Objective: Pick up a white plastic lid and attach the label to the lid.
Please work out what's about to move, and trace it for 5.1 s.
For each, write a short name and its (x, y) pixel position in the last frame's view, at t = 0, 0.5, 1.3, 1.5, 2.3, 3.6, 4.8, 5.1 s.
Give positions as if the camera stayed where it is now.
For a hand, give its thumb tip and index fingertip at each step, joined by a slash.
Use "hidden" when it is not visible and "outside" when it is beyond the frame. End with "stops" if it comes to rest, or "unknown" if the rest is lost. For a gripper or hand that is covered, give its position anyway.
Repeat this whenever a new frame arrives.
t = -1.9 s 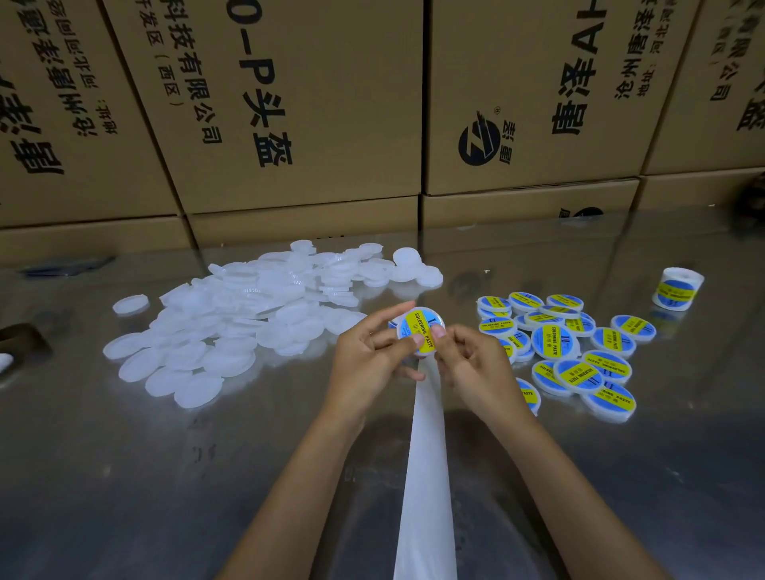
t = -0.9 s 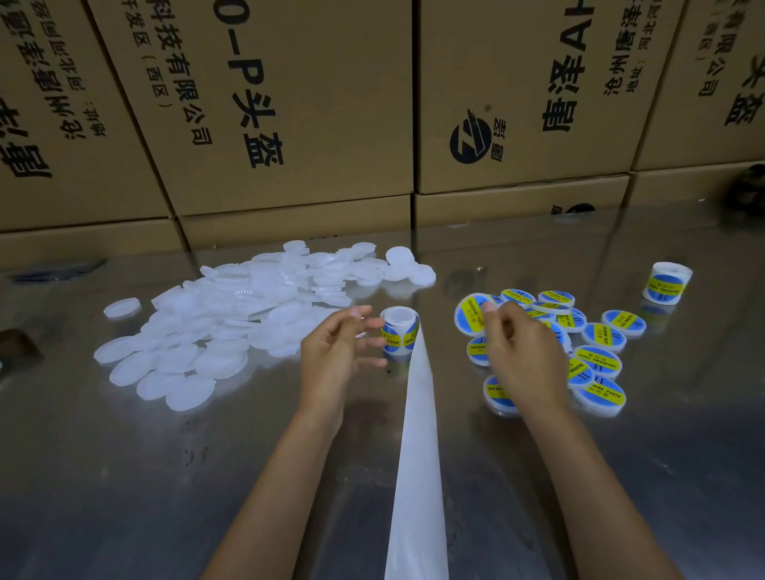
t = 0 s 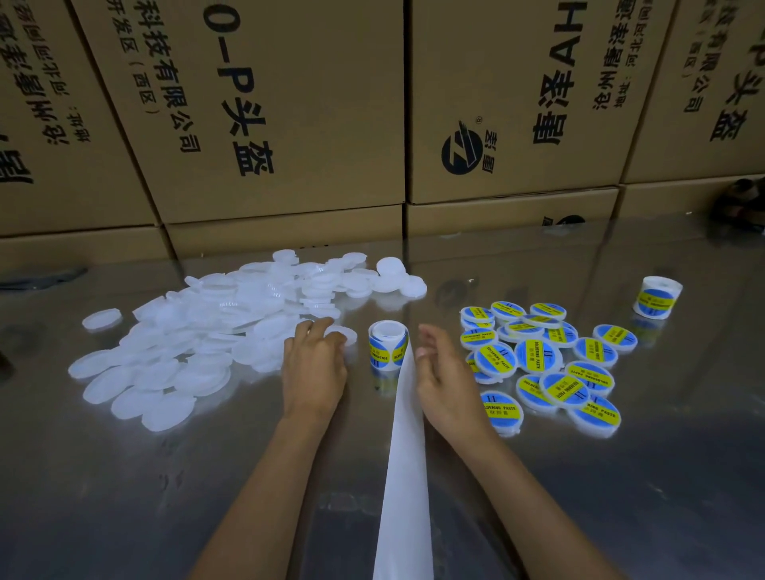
white plastic lid: hidden (371, 391) hidden hidden hidden (399, 348) (414, 351) (417, 357)
round blue and yellow label: hidden hidden (391, 377) (391, 382) (397, 399) (405, 351) (414, 351) (417, 357)
label roll with trailing backing strip: (387, 346) (387, 346) (367, 347) (366, 347) (368, 347) hidden hidden hidden
left hand: (329, 346)/(338, 337) (361, 357)/(384, 360) (382, 366)/(394, 377) (391, 358)/(394, 382) (379, 363)/(374, 385) (378, 345)/(403, 322) (406, 351)/(416, 324) (417, 368)/(413, 331)
right hand: (424, 351)/(420, 324) (418, 353)/(416, 326) (382, 382)/(394, 362) (383, 382)/(398, 369) (401, 391)/(417, 391) (403, 348)/(422, 345) (430, 327)/(448, 378) (440, 317)/(419, 363)

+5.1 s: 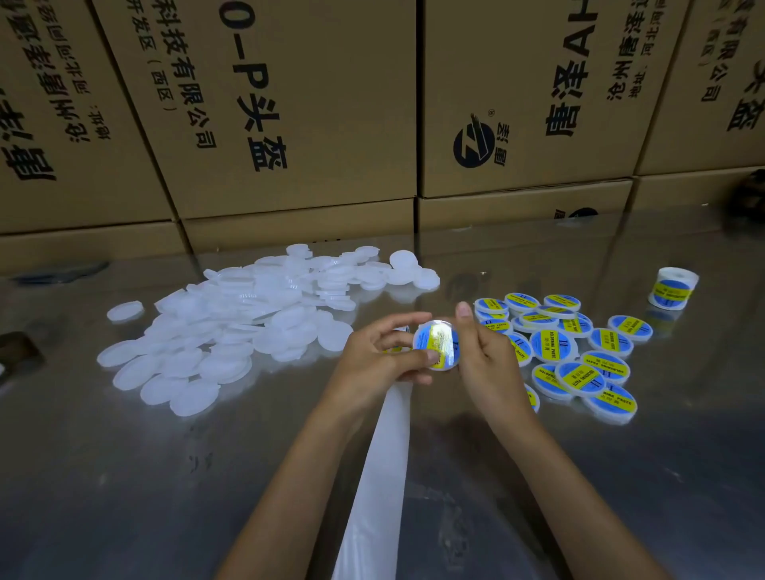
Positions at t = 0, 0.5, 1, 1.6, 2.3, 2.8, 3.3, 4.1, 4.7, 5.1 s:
white plastic lid: (436, 344) (420, 347) (425, 347) (419, 337) (410, 338) (421, 343) (512, 338) (509, 346) stops
white plastic lid: (335, 336) (335, 336) (335, 336) (335, 336) (335, 336) (335, 336) (335, 336) (350, 362) (385, 326) (386, 328)
round blue and yellow label: (436, 344) (420, 347) (425, 347) (419, 337) (412, 337) (421, 343) (512, 336) (509, 344) stops
label roll with trailing backing strip: hidden hidden hidden (385, 338) (385, 338) (385, 338) (385, 338) (385, 338) (379, 356) (382, 355)
left hand: (436, 355)/(432, 319) (413, 322)/(417, 324) (431, 352)/(420, 328) (413, 335)/(414, 314) (407, 320)/(401, 326) (410, 325)/(413, 323) (299, 335)/(305, 325) (358, 357)/(347, 346) (390, 325)/(386, 316) (385, 320)/(384, 322)
right hand: (458, 306)/(437, 350) (419, 330)/(406, 329) (442, 311)/(413, 331) (422, 334)/(420, 307) (403, 349)/(409, 309) (429, 331)/(416, 313) (493, 343)/(525, 322) (417, 349)/(420, 314) (393, 366)/(402, 343) (394, 369)/(409, 355)

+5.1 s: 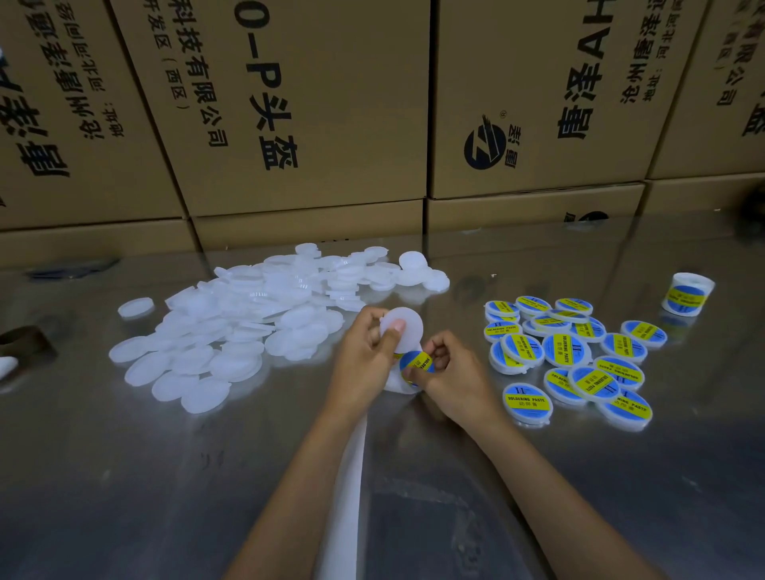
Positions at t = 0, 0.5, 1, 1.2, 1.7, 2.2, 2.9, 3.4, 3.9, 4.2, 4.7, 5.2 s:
white plastic lid: (402, 329) (405, 329) (399, 322) (410, 330) (431, 337) (439, 338) (437, 331) (449, 339) (454, 352) (435, 336) (442, 339) (437, 322)
round blue and yellow label: (416, 365) (416, 377) (435, 355) (441, 338) (436, 337) (441, 338) (437, 331) (449, 339) (454, 352) (436, 335) (442, 339) (437, 322)
left hand: (398, 322)/(397, 324) (402, 318)/(400, 327) (394, 317)/(395, 313) (411, 325)/(413, 300) (412, 322)/(432, 311) (423, 334)/(440, 310) (419, 330)/(433, 307) (425, 321)/(451, 310) (450, 357)/(439, 336) (421, 328)/(410, 329) (425, 324)/(418, 328) (434, 338)/(420, 309)
right hand: (404, 371)/(421, 357) (414, 380)/(428, 376) (435, 356)/(447, 351) (435, 339)/(452, 334) (432, 339)/(451, 335) (433, 339)/(454, 338) (447, 321)/(456, 341) (438, 327)/(480, 356) (474, 315)/(470, 348) (422, 344)/(426, 313) (466, 313)/(437, 318) (444, 326)/(432, 338)

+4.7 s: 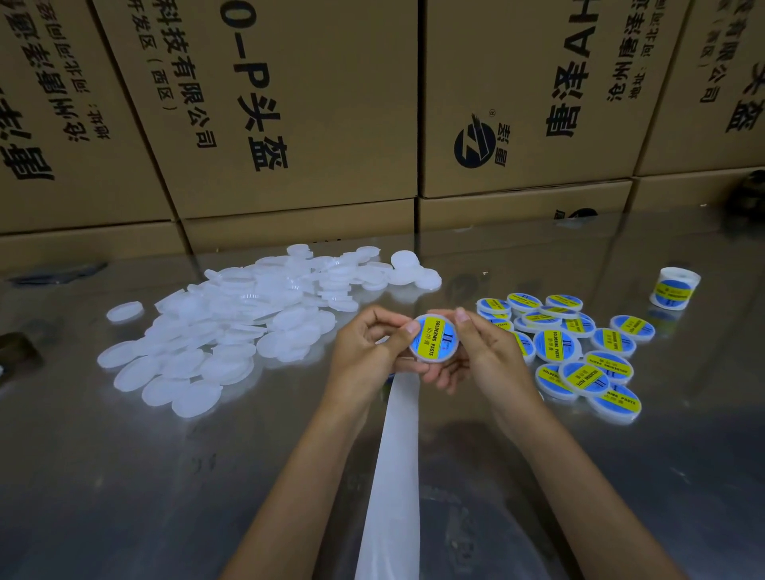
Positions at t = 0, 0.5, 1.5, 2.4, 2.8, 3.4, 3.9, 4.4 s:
white plastic lid: (433, 337) (427, 320) (415, 335) (529, 342) (548, 350) (542, 355) stops
white plastic lid: (302, 334) (302, 334) (302, 334) (302, 334) (302, 335) (348, 326) (390, 331) (361, 341)
round blue and yellow label: (433, 337) (427, 320) (415, 333) (513, 346) (551, 350) (542, 354) stops
left hand: (416, 323)/(409, 327) (425, 336)/(411, 307) (431, 340)/(410, 315) (310, 336)/(327, 320) (308, 350)/(299, 326) (325, 315)/(336, 316) (393, 312)/(400, 323) (363, 320)/(369, 331)
right hand: (457, 311)/(428, 316) (435, 324)/(424, 336) (439, 316)/(418, 346) (518, 330)/(516, 344) (486, 340)/(485, 333) (414, 349)/(416, 343) (404, 345)/(410, 354) (419, 350)/(412, 322)

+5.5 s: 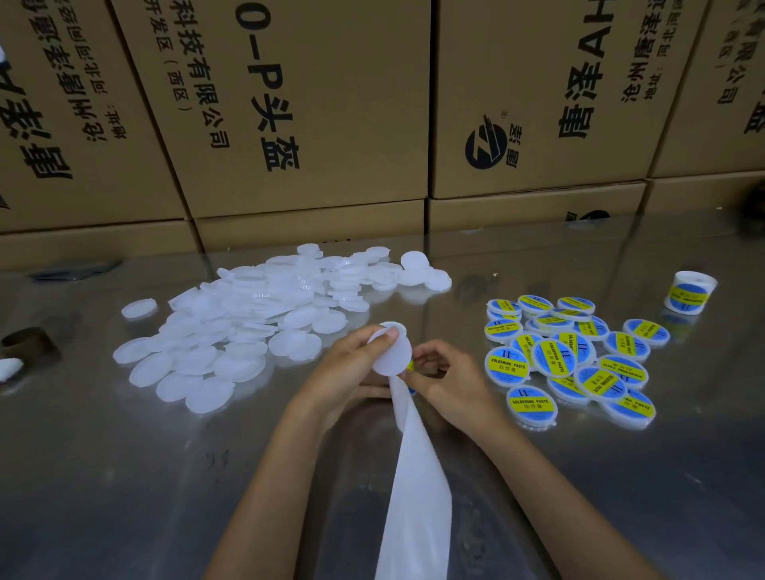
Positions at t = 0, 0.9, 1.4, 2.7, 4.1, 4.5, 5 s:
white plastic lid: (390, 352) (404, 353) (403, 346) (391, 326) (439, 328) (442, 336) (439, 343)
round blue and yellow label: (410, 375) (405, 385) (401, 385) (433, 347) (440, 328) (442, 336) (439, 343)
label roll with trailing backing strip: (394, 334) (393, 336) (394, 335) (398, 350) stops
left hand: (396, 329)/(405, 335) (405, 331)/(416, 335) (400, 326)/(411, 339) (387, 320)/(389, 307) (422, 324)/(439, 303) (430, 328)/(445, 311) (439, 349)/(437, 318)
right hand: (399, 373)/(407, 359) (391, 380)/(424, 376) (406, 386)/(419, 381) (428, 348)/(450, 341) (422, 331)/(449, 327) (445, 322)/(445, 347) (450, 317)/(425, 330)

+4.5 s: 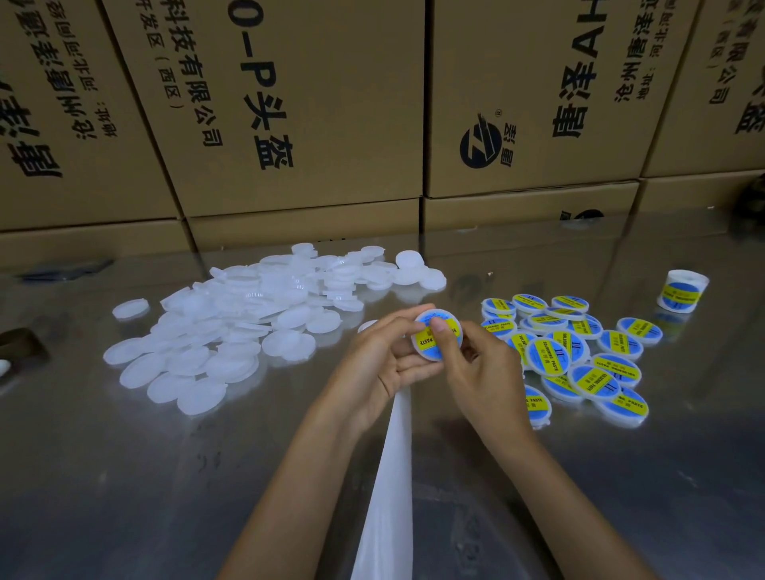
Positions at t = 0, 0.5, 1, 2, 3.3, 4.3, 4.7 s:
white plastic lid: (436, 335) (433, 342) (423, 340) (429, 338) (475, 319) (478, 325) (478, 325)
round blue and yellow label: (436, 335) (433, 342) (423, 340) (429, 338) (475, 316) (478, 323) (478, 323)
left hand: (423, 327)/(439, 310) (433, 348)/(431, 317) (416, 318)/(416, 316) (430, 348)/(423, 306) (363, 318)/(384, 299) (361, 350)/(375, 325) (303, 361)/(302, 349)
right hand: (439, 321)/(439, 347) (444, 316)/(419, 330) (426, 331)/(421, 321) (439, 325)/(435, 324) (484, 322)/(473, 331) (481, 342)/(494, 311) (430, 350)/(435, 327)

